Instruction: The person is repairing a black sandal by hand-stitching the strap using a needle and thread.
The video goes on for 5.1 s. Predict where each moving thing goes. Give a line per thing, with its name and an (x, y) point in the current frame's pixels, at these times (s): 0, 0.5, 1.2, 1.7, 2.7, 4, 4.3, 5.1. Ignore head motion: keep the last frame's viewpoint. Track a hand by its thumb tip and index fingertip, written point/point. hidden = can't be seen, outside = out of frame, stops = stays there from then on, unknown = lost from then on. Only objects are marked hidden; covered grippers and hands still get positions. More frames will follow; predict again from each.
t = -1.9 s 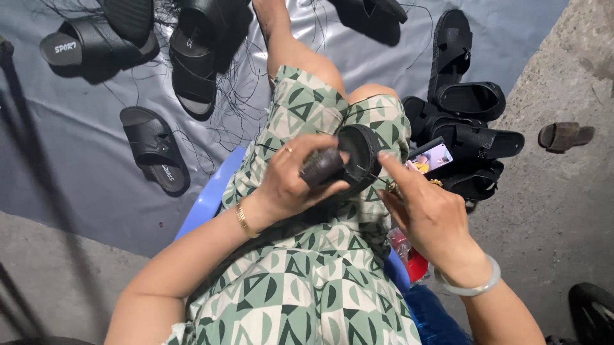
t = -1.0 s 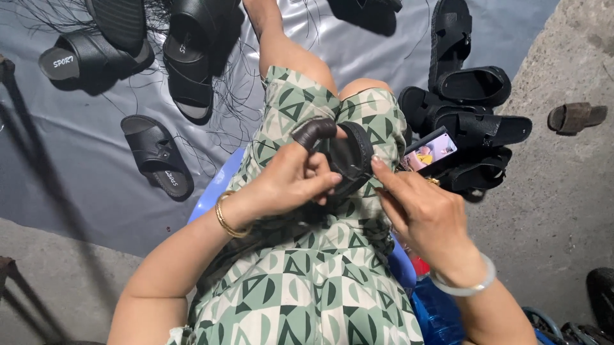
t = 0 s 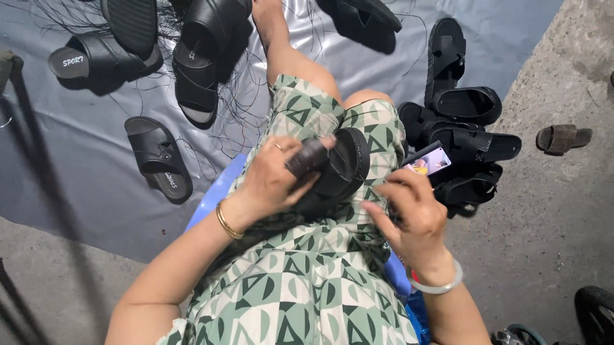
black slide sandal: (336, 171) (331, 173) (332, 173) (332, 173) (341, 206) (352, 176) (351, 176) (345, 177)
wooden-handled stitching awl: (455, 200) (491, 207) (398, 220) (490, 185) (390, 195) (403, 210) (402, 210) (384, 196)
black thread: (369, 186) hidden hidden hidden hidden (268, 171) stops
left hand: (316, 171)/(308, 158) (331, 159)/(343, 131) (290, 26)/(289, 50) (308, 158)/(309, 131) (201, 173)/(189, 173) (363, 202)/(366, 151) (362, 200)/(362, 152) (355, 207)/(358, 151)
right hand: (361, 210)/(381, 190) (474, 198)/(486, 166) (438, 191)/(427, 207) (463, 157)/(452, 163) (376, 191)/(370, 178) (398, 217)/(381, 196) (397, 219)/(380, 195) (378, 201)/(358, 176)

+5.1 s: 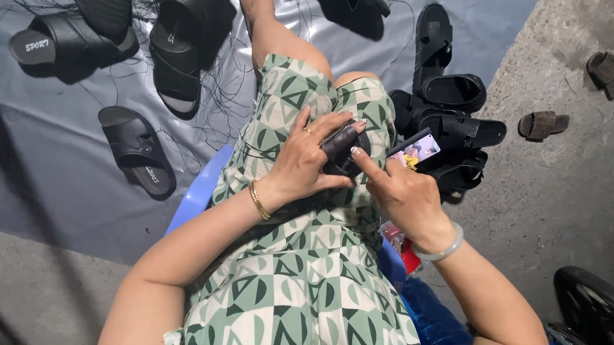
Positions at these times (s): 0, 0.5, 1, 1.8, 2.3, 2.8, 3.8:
black slide sandal: (343, 155) (346, 156) (356, 162) (349, 166) (349, 166) (342, 156) (338, 164)
wooden-handled stitching awl: (384, 174) hidden hidden (408, 208) (399, 202) (392, 196) (409, 191)
black thread: (257, 151) hidden hidden (372, 188) (362, 185) (352, 182) hidden
left hand: (354, 187)/(357, 126) (345, 213)/(344, 199) (343, 194)/(357, 152) (307, 141)/(305, 123) (356, 231)/(355, 221) (329, 141)/(332, 148) (203, 104)/(192, 82)
right hand: (377, 181)/(357, 153) (377, 192)/(368, 166) (402, 206)/(381, 169) (374, 221)/(392, 194) (389, 221)/(381, 189) (369, 192)/(371, 175) (424, 203)/(383, 168)

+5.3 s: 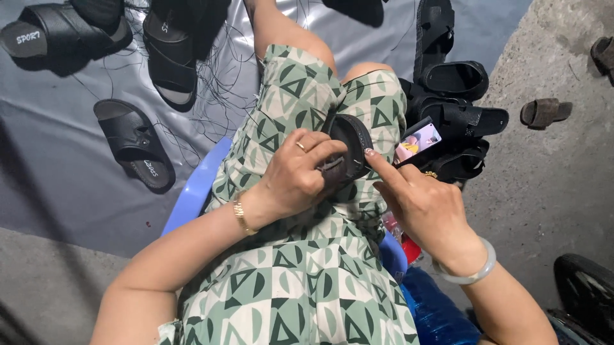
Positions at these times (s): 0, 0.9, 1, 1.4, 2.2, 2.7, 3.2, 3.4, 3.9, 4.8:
black slide sandal: (345, 149) (349, 148) (347, 146) (333, 154) (341, 153) (346, 150) (342, 150) (346, 145) (340, 140) (359, 157)
wooden-handled stitching awl: (382, 174) (407, 187) (410, 189) (420, 195) (393, 193) (393, 191) (551, 164) (515, 166) (426, 170) (394, 149)
black thread: hidden (400, 164) (394, 167) (379, 173) (388, 159) (386, 160) (355, 134) (342, 124) (308, 97) hidden
left hand: (349, 175)/(342, 169) (358, 168)/(369, 145) (346, 164)/(352, 149) (296, 99)/(287, 93) (346, 132)/(353, 114) (346, 166)/(357, 150) (331, 159)/(335, 136) (334, 154)/(322, 151) (281, 27)/(277, 52) (344, 181)/(333, 139)
right hand: (383, 183)/(370, 156) (462, 226)/(440, 179) (423, 234)/(405, 207) (381, 208)/(411, 169) (404, 160)/(393, 172) (412, 149)/(409, 170) (517, 145)/(525, 128) (439, 148)/(435, 135) (414, 160)/(415, 178) (382, 143)/(373, 122)

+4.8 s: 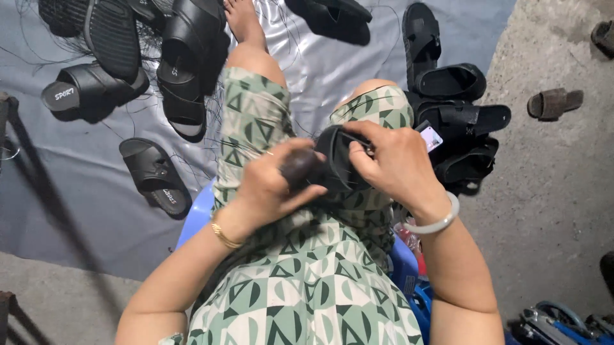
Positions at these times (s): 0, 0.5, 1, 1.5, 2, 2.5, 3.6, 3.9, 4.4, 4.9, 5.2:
black slide sandal: (336, 161) (326, 150) (334, 151) (337, 148) (324, 143) (324, 146) (324, 151) (324, 151) (324, 151) (327, 146) (326, 145)
wooden-handled stitching awl: (368, 150) (377, 167) (387, 184) (386, 184) hidden hidden (396, 201) (382, 186) (376, 193) (494, 165) (385, 185)
black thread: hidden hidden hidden hidden hidden hidden (360, 187) (350, 184) (341, 189) (348, 181) (353, 177)
left hand: (324, 185)/(308, 147) (294, 171)/(285, 132) (351, 180)/(347, 134) (356, 180)/(352, 138) (338, 189)/(328, 149) (327, 177)/(328, 172) (293, 139)/(280, 130) (332, 194)/(321, 188) (343, 215)/(343, 210) (328, 169)/(328, 146) (330, 167)/(317, 162)
right hand: (356, 146)/(346, 129) (368, 166)/(366, 141) (387, 195)/(361, 168) (394, 190)/(357, 157) (366, 186)/(352, 160) (368, 188)/(352, 167) (366, 206)/(380, 190) (361, 178)/(362, 190) (353, 186)/(348, 190) (469, 152)/(473, 134) (358, 180)/(358, 174)

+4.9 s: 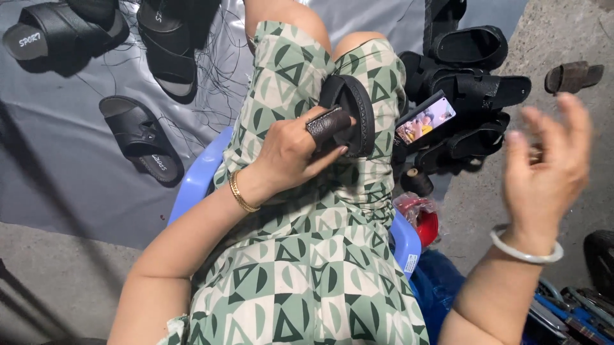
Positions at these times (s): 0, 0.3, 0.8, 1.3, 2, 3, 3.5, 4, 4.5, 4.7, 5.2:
wooden-handled stitching awl: (537, 151) (407, 167) (442, 166) (453, 171) (417, 166) (399, 158) (387, 156) (384, 158) (392, 158) (389, 160) (480, 202)
black thread: (367, 161) (370, 156) (307, 96) hidden hidden hidden hidden hidden hidden hidden (406, 169)
left hand: (343, 146)/(345, 119) (345, 144)/(331, 138) (290, 73)/(293, 87) (355, 133)/(348, 115) (356, 169)/(348, 103) (364, 160)/(363, 111) (235, 93)/(216, 89) (345, 166)/(328, 161) (350, 149)/(356, 131) (354, 165)/(361, 125) (359, 149)/(375, 128)
right hand: (509, 134)/(518, 113) (376, 160)/(376, 153) (410, 154)/(409, 167) (421, 150)/(414, 163) (405, 177)/(379, 142) (398, 162)/(368, 132) (386, 163)/(383, 132) (390, 162)/(380, 134) (384, 166)/(379, 133) (393, 169)/(380, 138) (469, 218)/(459, 178)

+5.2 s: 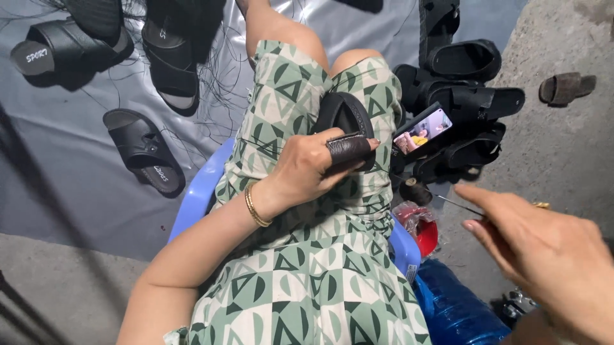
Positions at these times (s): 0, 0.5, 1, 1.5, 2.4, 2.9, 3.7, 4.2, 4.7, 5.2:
black slide sandal: (343, 129) (343, 130) (351, 133) (338, 138) (357, 137) (352, 133) (333, 132) (335, 126) (349, 124) (351, 120)
wooden-handled stitching awl: (475, 212) (414, 184) (541, 157) (447, 177) (395, 163) (407, 189) (375, 152) (403, 183) (413, 178) (404, 167)
black thread: (403, 179) (387, 170) hidden hidden hidden hidden hidden hidden (262, 127) (262, 127)
left hand: (357, 160)/(372, 140) (330, 144)/(328, 135) (345, 160)/(351, 135) (299, 132)/(308, 129) (366, 167)/(371, 109) (265, 141)/(256, 136) (334, 184)/(310, 183) (330, 167)/(322, 110) (359, 175)/(365, 117) (365, 173)/(376, 115)
right hand: (465, 227)/(455, 188) (388, 177)/(390, 173) (504, 144)/(524, 114) (420, 174)/(418, 177) (382, 158)/(379, 136) (389, 189)/(384, 179) (348, 153)/(352, 111) (396, 193)/(377, 164) (401, 192)/(379, 161) (397, 178)/(373, 146)

